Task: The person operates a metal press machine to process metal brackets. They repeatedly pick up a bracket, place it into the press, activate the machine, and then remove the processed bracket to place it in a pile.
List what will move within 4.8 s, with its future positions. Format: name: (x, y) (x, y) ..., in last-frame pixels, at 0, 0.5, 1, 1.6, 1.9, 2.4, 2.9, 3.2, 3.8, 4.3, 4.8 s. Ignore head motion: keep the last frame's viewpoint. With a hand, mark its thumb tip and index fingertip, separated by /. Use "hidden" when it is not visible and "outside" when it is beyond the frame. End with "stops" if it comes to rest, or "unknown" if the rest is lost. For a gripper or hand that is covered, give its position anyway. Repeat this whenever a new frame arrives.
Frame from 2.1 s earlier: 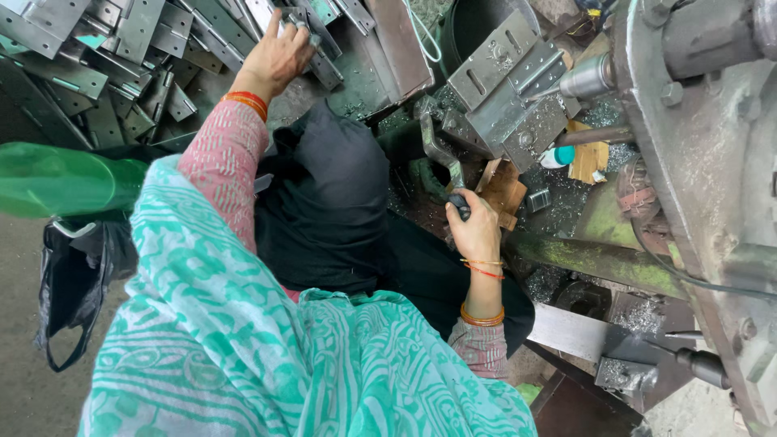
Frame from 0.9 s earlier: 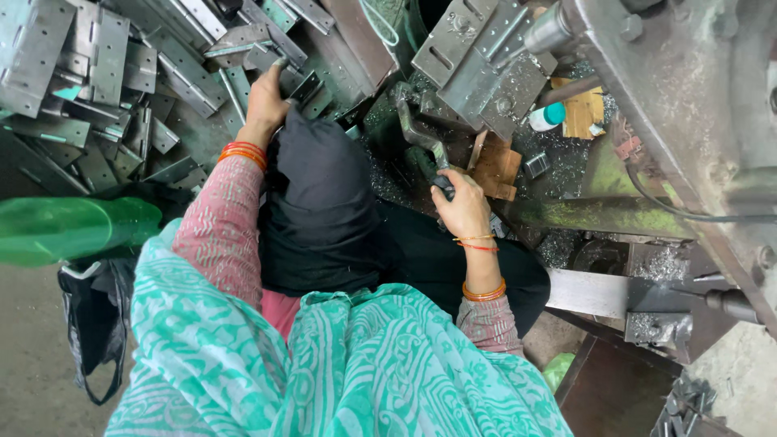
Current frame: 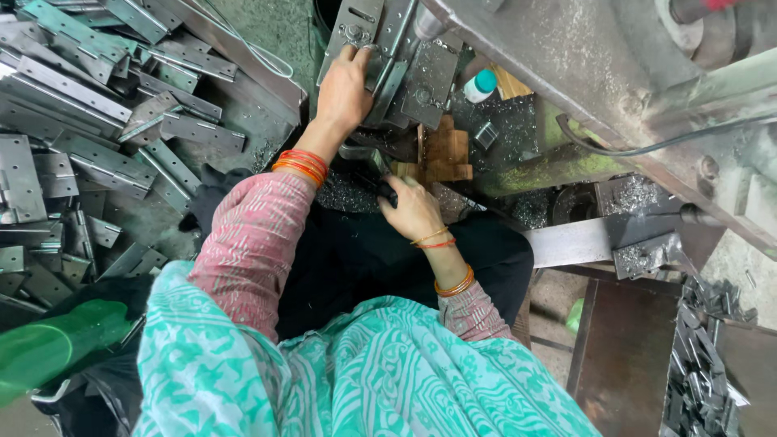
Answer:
bent metal lever with black knob: (378, 161) (376, 163) (376, 194) (371, 183) (370, 180) (364, 185) (365, 175) (368, 181) (371, 166) stops
steel hinge with holes: (386, 80) (386, 75) (381, 71) (371, 60) (365, 58) (368, 56) (371, 52) (374, 48) (375, 53) (370, 102) (358, 102)
left hand: (357, 90)/(368, 52) (376, 128)/(373, 109) (372, 117)/(373, 101) (368, 97)/(367, 88) (367, 94)/(367, 79) (373, 92)/(371, 83) (372, 94)/(374, 74) (379, 78)/(380, 56) (379, 93)/(373, 80) (363, 127)/(364, 105) (362, 111)/(364, 97)
right hand: (381, 202)/(386, 180) (376, 205)/(380, 183) (366, 234)/(369, 209) (369, 223)/(373, 201) (364, 225)/(367, 202) (364, 225)/(370, 202) (367, 219)/(371, 192) (368, 225)/(374, 201) (375, 202)/(383, 184) (376, 201)/(384, 183) (408, 158)/(415, 141)

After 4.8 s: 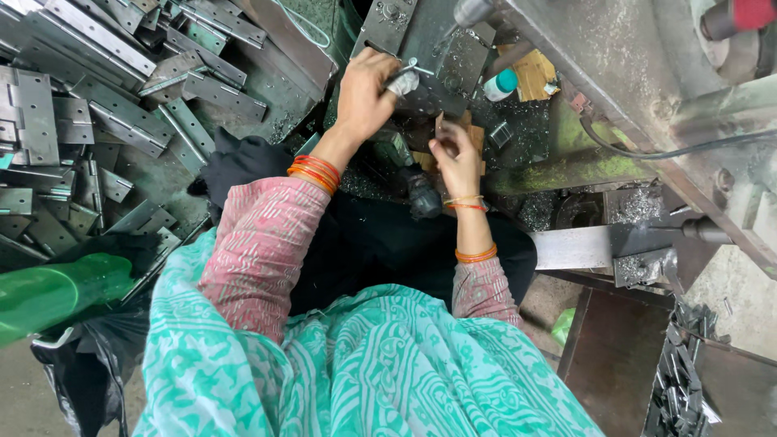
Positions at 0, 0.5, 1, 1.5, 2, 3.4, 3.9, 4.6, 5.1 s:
bent metal lever with black knob: (401, 148) (401, 148) (401, 148) (391, 150) (392, 170) (381, 175) (387, 154) (374, 157) (366, 154)
steel hinge with holes: (410, 73) (421, 79) (412, 67) (415, 60) (416, 51) (421, 29) (425, 23) (312, 35) hidden
left hand: (393, 89)/(397, 74) (398, 70)/(396, 36) (393, 116)/(395, 90) (389, 102)/(394, 83) (388, 84)/(398, 62) (402, 69)/(401, 59) (408, 68)/(407, 43) (331, 64)/(323, 30) (193, 180)/(151, 154)
right hand: (432, 143)/(441, 126) (437, 118)/(444, 108) (402, 165)/(411, 138) (392, 195)/(401, 164) (381, 216)/(388, 193) (370, 214)/(378, 188) (391, 190)/(398, 171) (381, 195)/(385, 176) (376, 183)/(380, 169)

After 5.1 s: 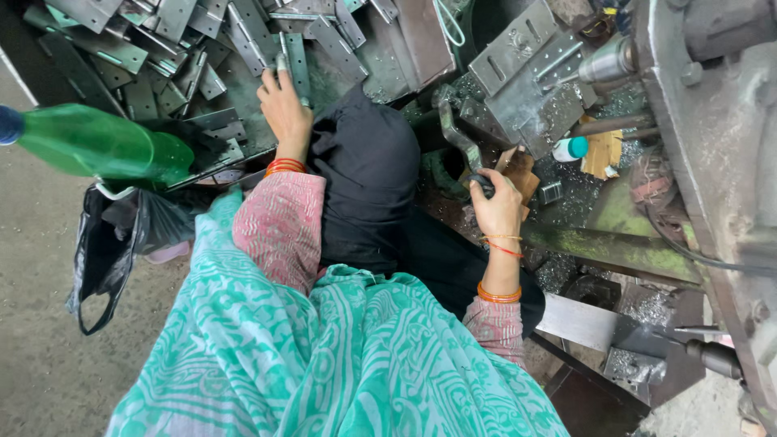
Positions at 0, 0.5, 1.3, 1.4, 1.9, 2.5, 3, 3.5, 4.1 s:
bent metal lever with black knob: (471, 153) (485, 150) (501, 152) (504, 153) (495, 159) (489, 156) (491, 156) (501, 161) (499, 158)
steel hinge with holes: (293, 67) (293, 67) (320, 64) (356, 41) (397, 82) (390, 77) (378, 49) (399, 20) (534, 94)
left hand: (298, 104)/(279, 64) (295, 93)/(249, 64) (318, 95)/(279, 38) (361, 86)/(323, 15) (410, 47)/(428, 3) (385, 103)/(394, 71) (365, 77)/(376, 36) (393, 10)/outside (513, 120)/(517, 95)
right hand: (473, 181)/(481, 171) (481, 180)/(488, 169) (489, 183)/(498, 171) (491, 183)/(500, 170) (483, 187)/(492, 175) (480, 188)/(489, 175) (482, 188)/(490, 177) (488, 188)/(497, 176) (484, 190)/(497, 177)

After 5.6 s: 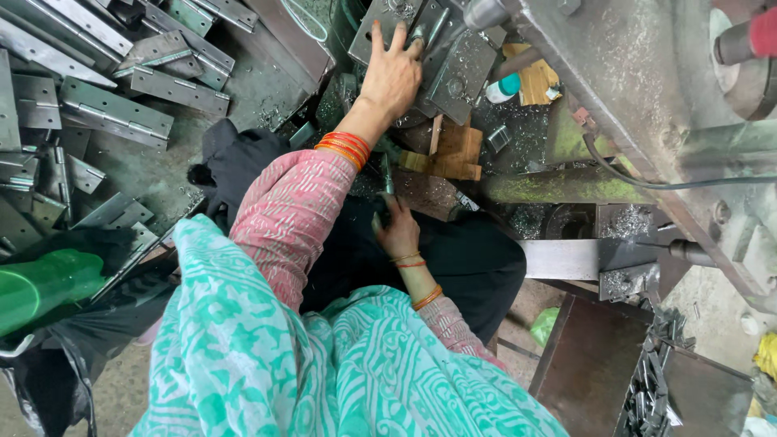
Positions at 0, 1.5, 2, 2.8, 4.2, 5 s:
bent metal lever with black knob: (387, 176) (392, 178) (397, 159) (412, 156) (401, 171) (392, 175)
steel hinge with holes: (432, 34) (456, 18) (440, 38) (449, 90) (436, 57) (433, 40)
left hand: (411, 78)/(408, 70) (428, 54)/(436, 29) (417, 78)/(417, 58) (421, 102)/(433, 80) (411, 98)/(419, 70) (413, 78)/(417, 57)
right hand: (375, 215)/(382, 191) (378, 217)/(388, 193) (392, 203)/(403, 178) (431, 163)/(440, 147) (387, 213)/(397, 187) (379, 215)/(387, 191)

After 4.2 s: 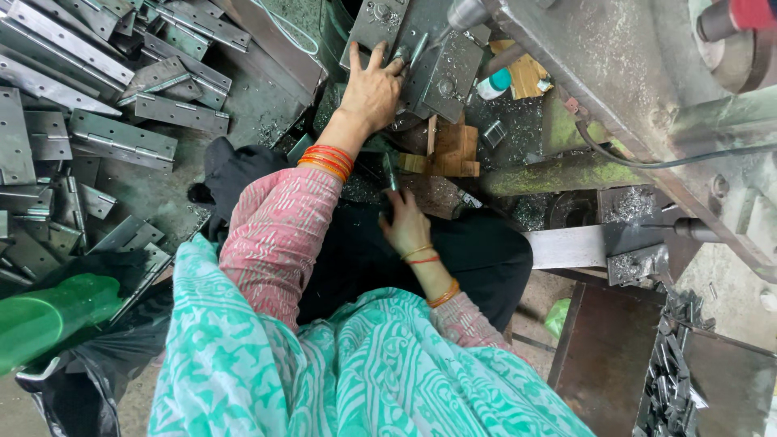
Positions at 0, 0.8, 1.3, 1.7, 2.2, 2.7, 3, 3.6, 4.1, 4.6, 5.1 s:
bent metal lever with black knob: (391, 174) (382, 179) (385, 173) (390, 165) (381, 177) (362, 156) (357, 156) (360, 152) (380, 149) (395, 146) (390, 150)
steel hinge with holes: (414, 58) (409, 42) (422, 35) (428, 26) (428, 16) (237, 48) (138, 96) (149, 91) stops
steel hinge with holes: (182, 114) (182, 114) (182, 114) (182, 114) (182, 114) (182, 114) (182, 114) (207, 129) (232, 78) (409, 64) (412, 52)
left hand: (393, 101)/(399, 73) (394, 81)/(396, 60) (403, 73)/(406, 61) (406, 76)/(403, 63) (403, 67)/(402, 46) (270, 85)/(268, 43) (173, 132)/(174, 106) (184, 133)/(178, 97) (208, 87)/(198, 45) (381, 88)/(390, 56) (381, 98)/(391, 77)
right hand: (381, 217)/(388, 190) (373, 219)/(379, 195) (384, 217)/(393, 192) (385, 212)/(393, 182) (369, 223)/(375, 198) (385, 184)/(387, 168) (381, 185)/(381, 169) (382, 184)/(384, 168) (391, 182)/(393, 167) (399, 180)/(403, 161) (393, 197)/(396, 170)

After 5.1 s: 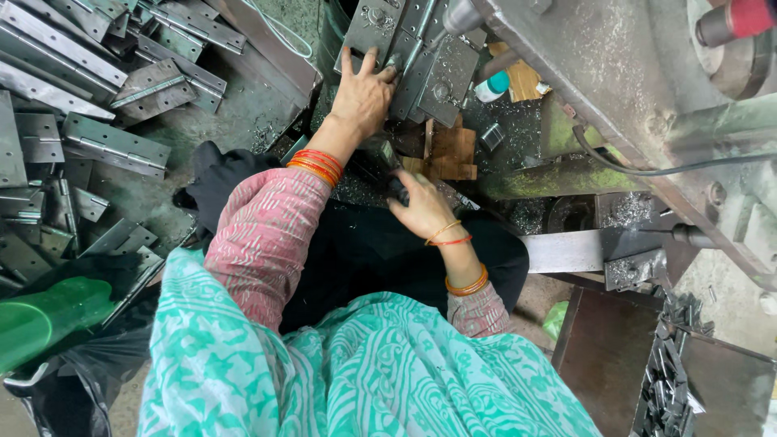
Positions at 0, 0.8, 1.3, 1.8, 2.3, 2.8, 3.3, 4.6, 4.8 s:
bent metal lever with black knob: (388, 155) (379, 172) (379, 163) (375, 178) (369, 182) (379, 165) (383, 161) stops
steel hinge with holes: (412, 58) (406, 54) (409, 42) (412, 35) (411, 26) (408, 44) (402, 73) (400, 72) (409, 64)
left hand: (380, 103)/(390, 83) (391, 83)/(385, 70) (391, 81)/(391, 65) (394, 82)/(397, 56) (395, 61)/(396, 37) (388, 98)/(383, 87) (381, 116)/(385, 98) (386, 116)/(393, 77) (384, 105)/(398, 74)
right hand: (391, 203)/(395, 175) (379, 221)/(384, 197) (384, 206)/(391, 182) (367, 225)/(373, 197) (360, 223)/(365, 198) (381, 203)/(385, 182) (387, 198)/(393, 176) (398, 145)/(403, 116) (387, 208)/(396, 171)

